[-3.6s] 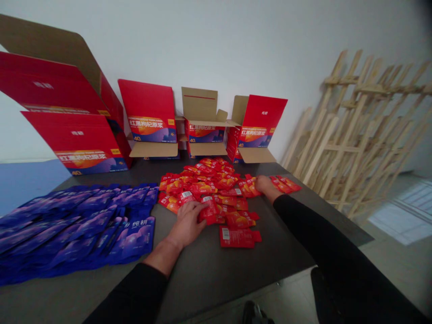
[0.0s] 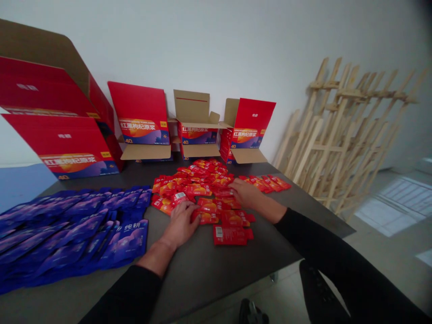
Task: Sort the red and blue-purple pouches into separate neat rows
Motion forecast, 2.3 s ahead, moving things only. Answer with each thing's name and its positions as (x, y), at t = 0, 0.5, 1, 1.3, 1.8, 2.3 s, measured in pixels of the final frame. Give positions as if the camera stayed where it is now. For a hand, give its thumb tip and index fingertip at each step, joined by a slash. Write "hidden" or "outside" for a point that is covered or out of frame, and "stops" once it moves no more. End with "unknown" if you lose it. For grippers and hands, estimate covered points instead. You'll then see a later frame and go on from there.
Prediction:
red pouch: (226, 192) (246, 187) (261, 183) (267, 182) stops

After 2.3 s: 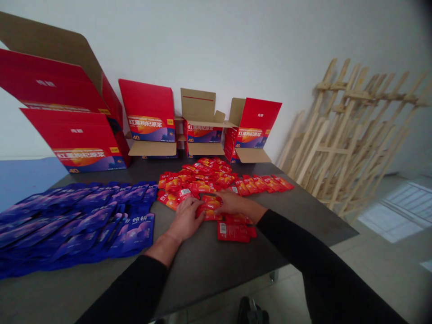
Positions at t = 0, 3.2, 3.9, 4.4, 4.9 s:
red pouch: (238, 220) (238, 220) (236, 216) (213, 209) (201, 199)
red pouch: (211, 202) hidden (283, 183) stops
left hand: (203, 212)/(205, 203) (199, 202)/(199, 209) (198, 206)/(200, 208) (209, 215)/(208, 202) (202, 204)/(203, 203)

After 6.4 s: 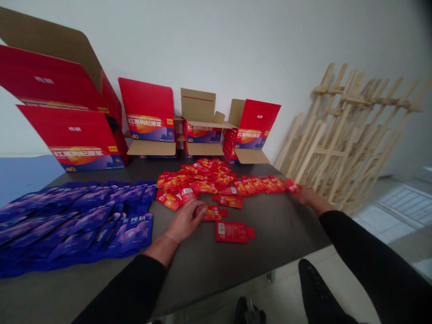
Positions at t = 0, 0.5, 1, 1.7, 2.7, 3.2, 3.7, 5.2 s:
red pouch: (229, 202) (229, 202) (229, 202) (229, 201) (254, 186) (261, 184) (266, 183) hidden

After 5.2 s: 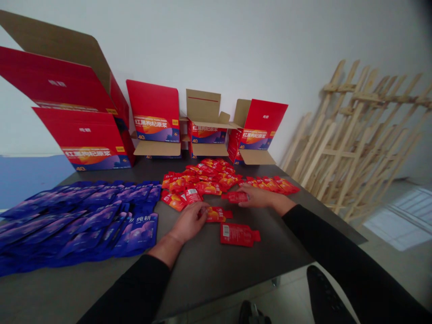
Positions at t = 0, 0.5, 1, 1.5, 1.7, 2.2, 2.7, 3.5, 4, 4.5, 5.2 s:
red pouch with barcode: (236, 197) (261, 181) (267, 184) (261, 185) (260, 186) hidden hidden hidden hidden hidden hidden
red pouch: hidden hidden hidden hidden (228, 183) (228, 183) (228, 183) (218, 179) hidden hidden hidden
right hand: (239, 204)/(236, 196) (261, 182)/(257, 180) (262, 182)/(266, 177) (258, 185)/(260, 179) (259, 186)/(261, 185) (246, 197)/(247, 197) (224, 185)/(233, 181) (212, 183)/(222, 178) unknown

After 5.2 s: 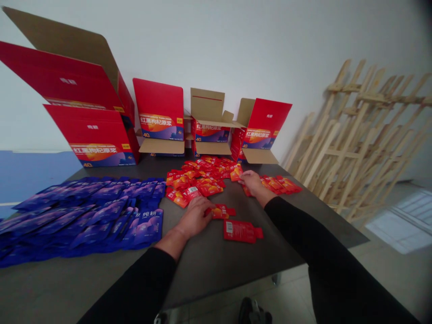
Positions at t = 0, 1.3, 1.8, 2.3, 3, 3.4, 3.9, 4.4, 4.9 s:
red pouch: (221, 212) (221, 212) (221, 212) (217, 210) (220, 200) (217, 195) (239, 188) stops
left hand: (212, 212)/(216, 209) (211, 211)/(216, 209) (211, 211)/(215, 208) (211, 211)/(214, 202) (211, 207)/(211, 208) (209, 203)/(209, 203) (210, 205)/(211, 201) (211, 205)/(212, 204) (211, 207)/(213, 207)

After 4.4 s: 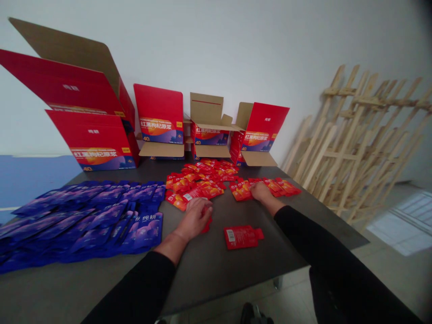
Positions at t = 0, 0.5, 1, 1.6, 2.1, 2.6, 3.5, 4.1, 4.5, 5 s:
red pouch with barcode: (243, 237) (243, 237) (241, 239) (245, 219) (247, 209) (249, 214) (251, 218) stops
red pouch: (207, 225) (207, 225) (207, 225) (207, 225) (207, 225) (207, 225) (206, 218) (203, 222) (225, 205) (266, 215)
left hand: (210, 209)/(212, 207) (210, 210)/(213, 210) (210, 210)/(213, 211) (211, 210)/(213, 210) (211, 210)/(213, 211) (211, 210)/(213, 211) (200, 201)/(205, 203) (196, 199)/(195, 194) (197, 198)/(198, 196) (200, 199)/(203, 201)

